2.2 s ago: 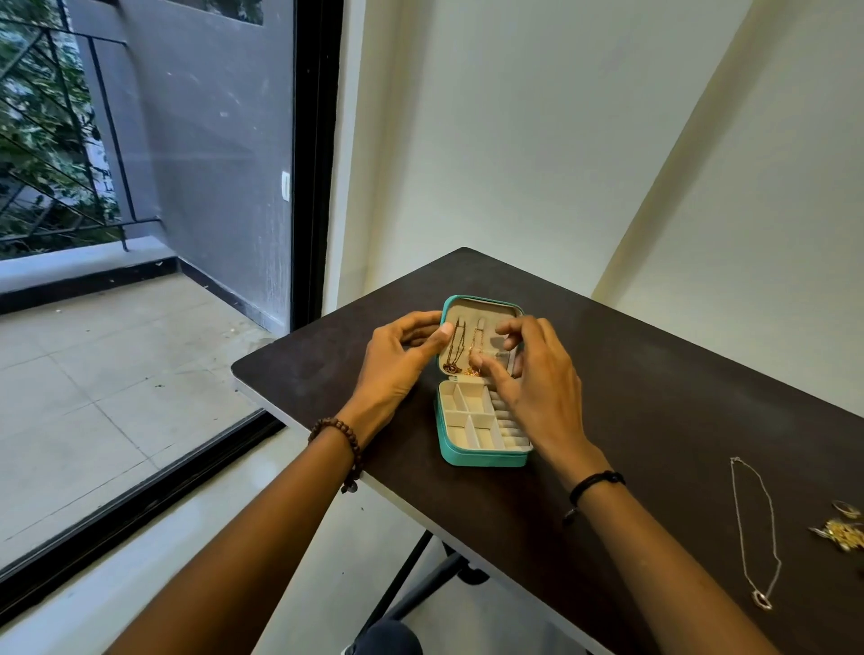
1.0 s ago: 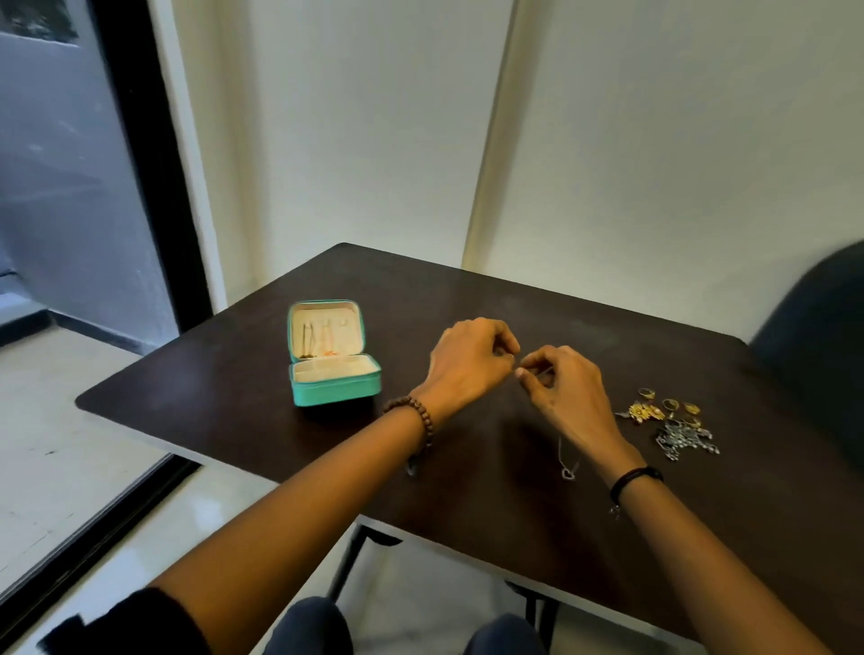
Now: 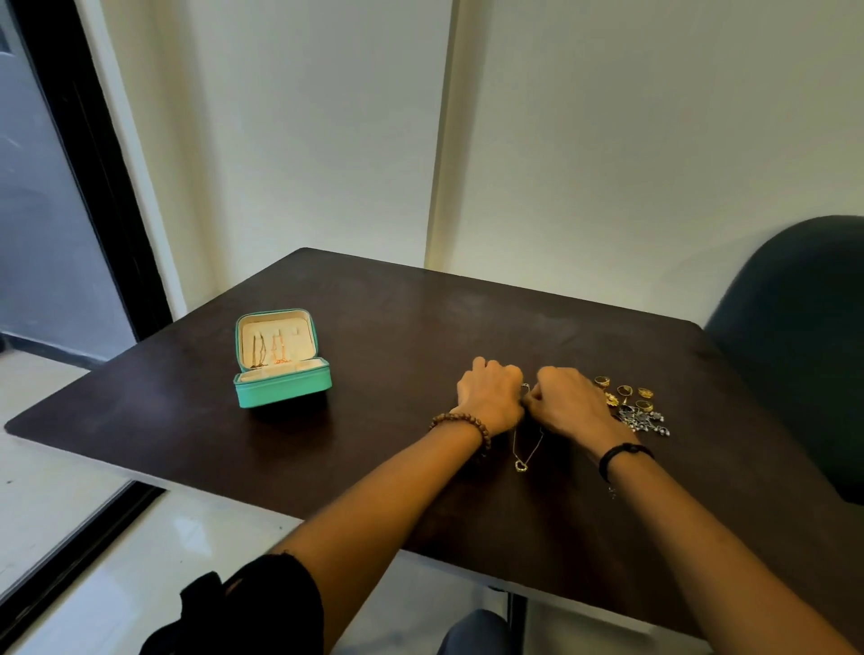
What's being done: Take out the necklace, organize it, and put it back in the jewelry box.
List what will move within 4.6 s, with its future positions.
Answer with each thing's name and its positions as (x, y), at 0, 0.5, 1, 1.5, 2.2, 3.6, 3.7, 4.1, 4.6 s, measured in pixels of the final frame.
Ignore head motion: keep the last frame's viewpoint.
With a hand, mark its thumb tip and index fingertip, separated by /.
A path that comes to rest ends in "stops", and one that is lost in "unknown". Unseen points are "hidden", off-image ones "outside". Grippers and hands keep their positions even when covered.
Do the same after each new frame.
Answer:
thin chain necklace with heart pendant: (524, 440) (495, 404) (504, 348) (488, 335) (482, 390) (432, 378) (435, 381) (419, 379) (337, 349)
left hand: (517, 391)/(508, 395) (486, 316)/(498, 326) (487, 215)/(503, 231) (441, 208)/(458, 210) (491, 261)/(504, 303) (444, 265)/(462, 289) (447, 276)/(466, 301) (445, 306)/(449, 333) (361, 288)/(377, 312)
right hand: (522, 391)/(541, 401) (540, 359)/(538, 349) (552, 323)/(517, 343) (531, 378)/(523, 361) (487, 304)/(492, 295) (456, 330)/(443, 350) (454, 327)/(441, 348) (456, 318)/(447, 334) (381, 299)/(372, 309)

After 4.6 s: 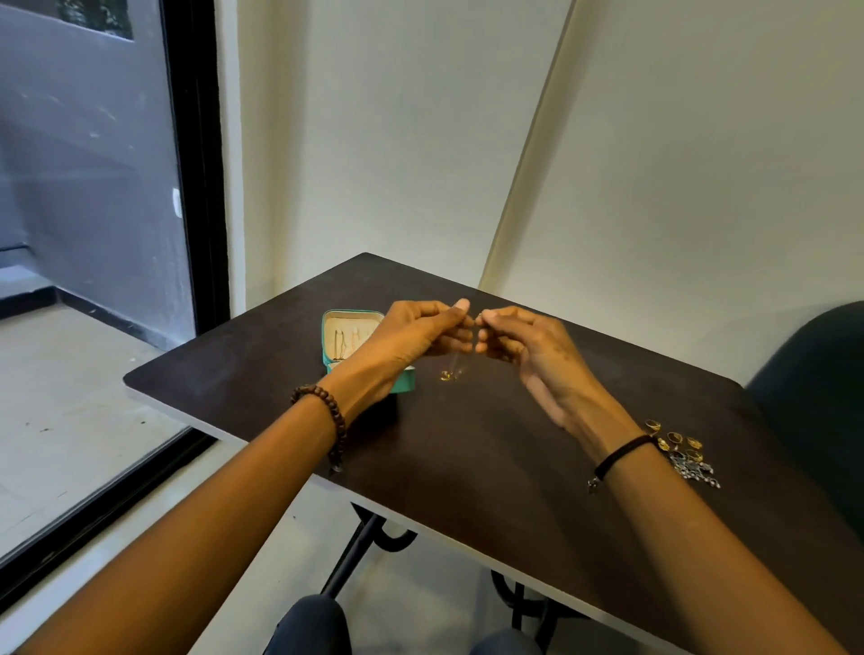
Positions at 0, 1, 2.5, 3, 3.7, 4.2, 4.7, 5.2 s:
teal jewelry box: (354, 344) (372, 365) (430, 403) (434, 403) stops
thin chain necklace with heart pendant: (459, 357) (390, 325) (455, 376) stops
left hand: (467, 303)/(471, 327) (332, 326)/(333, 338) (408, 355)/(407, 354) (411, 355)/(410, 354) (412, 356)/(411, 353) (410, 355)/(409, 352) stops
right hand: (484, 316)/(474, 324) (405, 286)/(397, 292) (469, 332)/(462, 343) (468, 344)/(470, 341) (465, 347)/(475, 343) (464, 343)/(474, 342) (458, 380)/(472, 373) (462, 386)/(479, 380)

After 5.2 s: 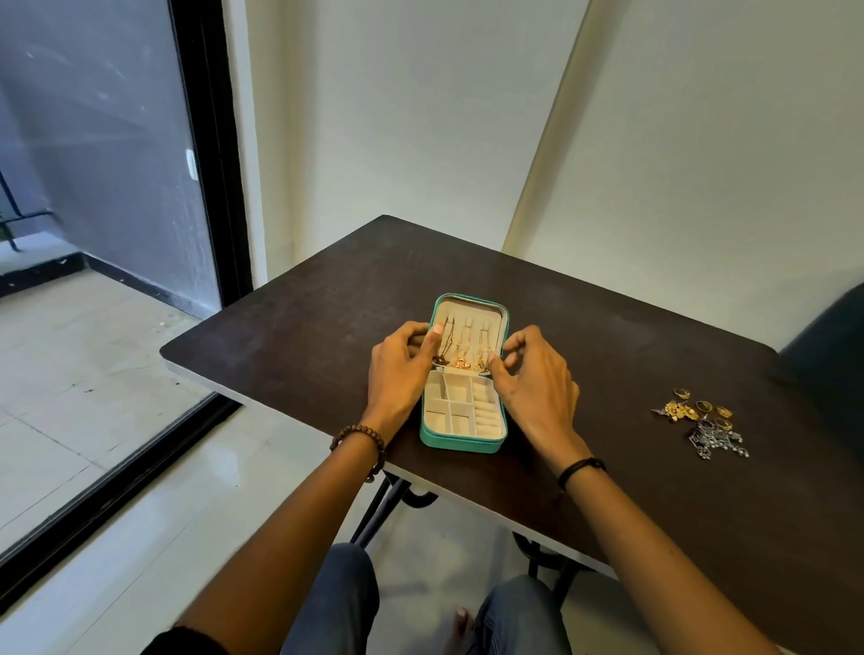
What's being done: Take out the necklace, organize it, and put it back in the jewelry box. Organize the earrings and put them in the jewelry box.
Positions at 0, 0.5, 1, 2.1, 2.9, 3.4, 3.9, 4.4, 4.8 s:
gold ring: (722, 424) (722, 424) (722, 424) (722, 424) hidden hidden (696, 412) (693, 398) (666, 391)
left hand: (438, 328)/(434, 328) (438, 329)/(433, 330) (432, 351)/(417, 328) (642, 378)/(651, 373) (724, 440)/(698, 397) (719, 428)/(701, 398) (706, 420)/(698, 397) (700, 402)/(695, 394) (665, 394)/(669, 384)
right hand: (490, 356)/(508, 350) (486, 359)/(503, 353) (491, 381)/(499, 378) (645, 401)/(641, 401) (735, 416)/(732, 428) (725, 405)/(721, 413) (705, 407)/(700, 411) (699, 403)/(696, 391) (676, 398)/(674, 384)

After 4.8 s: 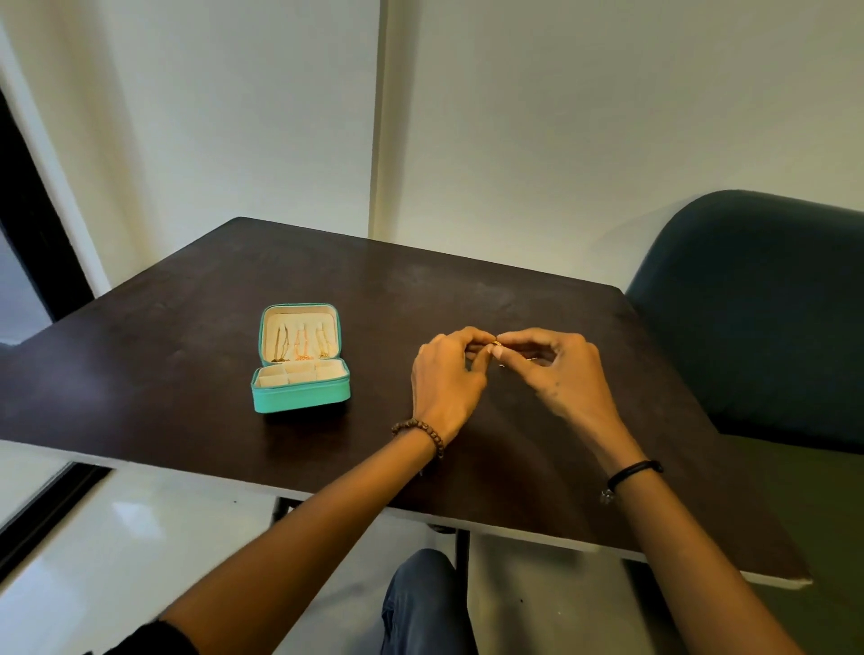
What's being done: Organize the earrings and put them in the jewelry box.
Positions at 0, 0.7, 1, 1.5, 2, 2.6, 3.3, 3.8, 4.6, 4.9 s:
gold ring: (495, 344) (339, 343) (325, 373) (320, 388) (323, 387) (324, 383) stops
gold ring: (533, 343) (533, 343) (533, 343) (533, 343) (533, 343) (533, 343) (533, 343) (527, 340) (511, 326) (473, 319)
left hand: (492, 348)/(495, 338) (292, 348)/(268, 326) (293, 399)/(259, 363) (300, 413)/(261, 362) (296, 414)/(259, 363) (396, 394)/(384, 359) (506, 338)/(503, 332) (520, 334)/(519, 327) (507, 330)/(508, 325) (471, 323)/(469, 315)
right hand: (497, 349)/(496, 337) (346, 345)/(344, 332) (329, 375)/(327, 355) (327, 390)/(322, 372) (323, 394)/(321, 376) (405, 373)/(395, 364) (548, 334)/(547, 332) (529, 338)/(530, 344) (514, 333)/(515, 320) (475, 323)/(475, 312)

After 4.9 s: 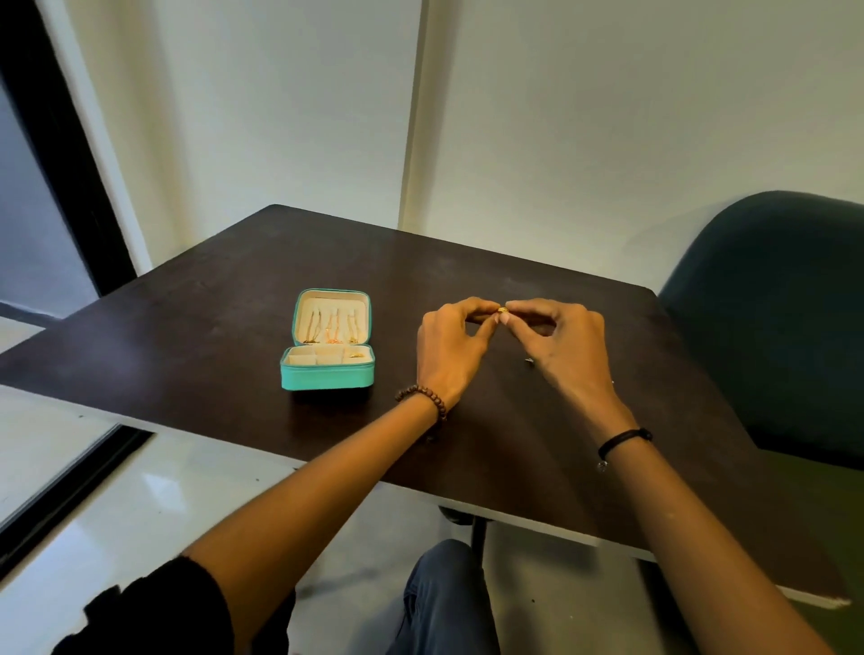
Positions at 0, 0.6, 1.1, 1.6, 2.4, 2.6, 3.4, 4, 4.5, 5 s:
gold ring: (502, 311) (382, 321) (357, 362) (350, 380) (355, 378) (355, 379) (353, 370) stops
left hand: (501, 314)/(499, 306) (349, 312)/(354, 305) (337, 378)/(315, 343) (339, 398)/(303, 347) (339, 397)/(300, 350) (339, 399)/(301, 351) (416, 381)/(406, 344) (548, 359)/(541, 340) (552, 346)/(548, 332) (551, 346)/(551, 334)
right hand: (505, 314)/(506, 303) (389, 319)/(390, 311) (364, 359)/(364, 350) (359, 379)/(357, 365) (374, 374)/(363, 369) (366, 384)/(352, 378) (447, 374)/(438, 364) (593, 357)/(592, 349) (597, 348)/(598, 334) (593, 349)/(592, 338)

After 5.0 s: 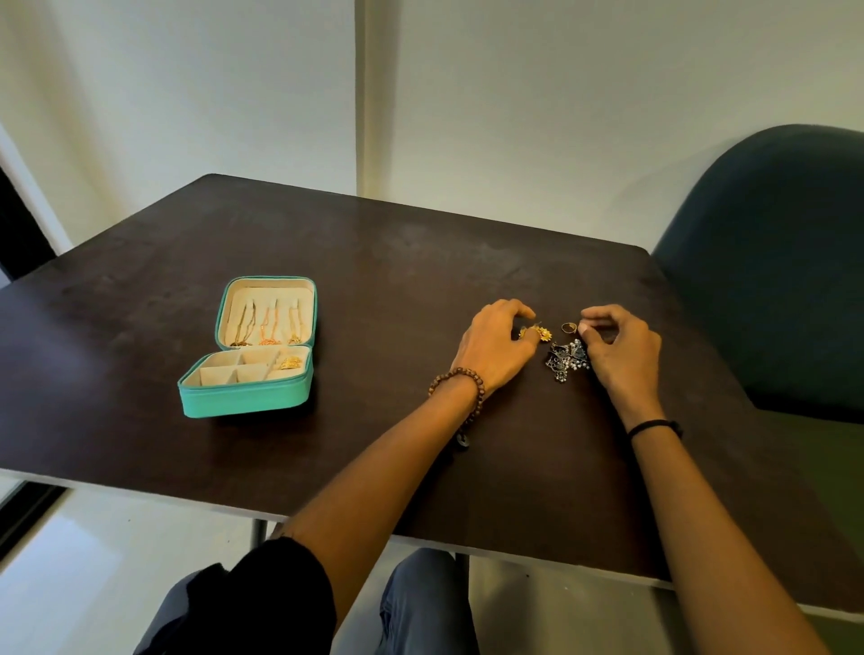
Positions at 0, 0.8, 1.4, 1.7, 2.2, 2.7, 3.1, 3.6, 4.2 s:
teal jewelry box: (255, 348) (255, 348) (255, 348) (255, 348) (255, 348) (255, 348) (249, 360) (243, 364) (242, 363)
gold ring with flat top: (583, 324) (543, 307) (537, 312) (523, 305) (491, 311) (318, 327) (256, 369) (248, 411) (257, 411)
left hand: (535, 327)/(534, 313) (537, 313)/(540, 297) (534, 315)/(529, 312) (528, 311)/(521, 309) (484, 313)/(489, 304) (270, 328)/(273, 317) (226, 409)/(225, 368) (218, 429)/(212, 374) (216, 426)/(206, 370)
right hand: (584, 325)/(582, 313) (546, 311)/(543, 300) (550, 306)/(542, 301) (527, 307)/(527, 297) (498, 317)/(501, 301) (332, 322)/(337, 306) (279, 370)/(278, 350) (277, 408)/(270, 387) (279, 417)/(271, 390)

